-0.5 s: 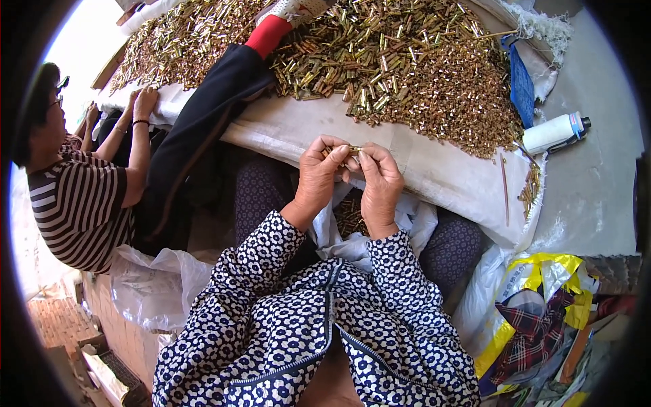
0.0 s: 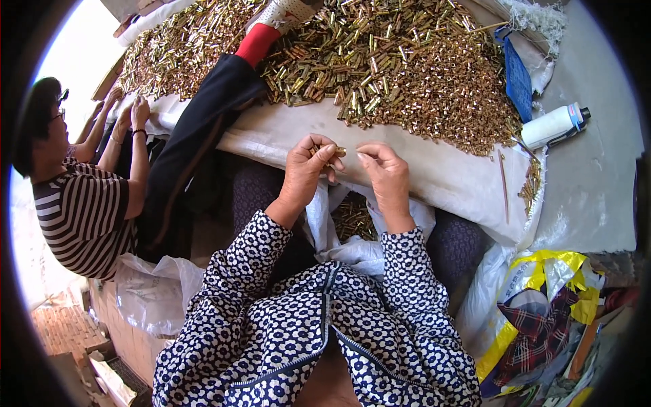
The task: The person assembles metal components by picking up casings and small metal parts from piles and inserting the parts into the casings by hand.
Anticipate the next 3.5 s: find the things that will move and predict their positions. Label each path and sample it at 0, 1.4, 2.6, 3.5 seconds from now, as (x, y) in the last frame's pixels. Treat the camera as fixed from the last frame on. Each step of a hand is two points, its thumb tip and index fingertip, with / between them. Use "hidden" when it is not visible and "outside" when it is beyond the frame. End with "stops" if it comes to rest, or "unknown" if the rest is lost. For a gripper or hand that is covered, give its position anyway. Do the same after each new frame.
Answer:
handful of brass tube casings: (332, 152) (339, 143) (348, 151) hidden
left hand: (334, 148)/(336, 150) (334, 148)/(336, 142) (338, 146)/(343, 145) (339, 116)/(337, 109)
right hand: (361, 155)/(361, 151) (369, 154)/(367, 147) (362, 158)/(360, 154) (415, 141)/(414, 133)

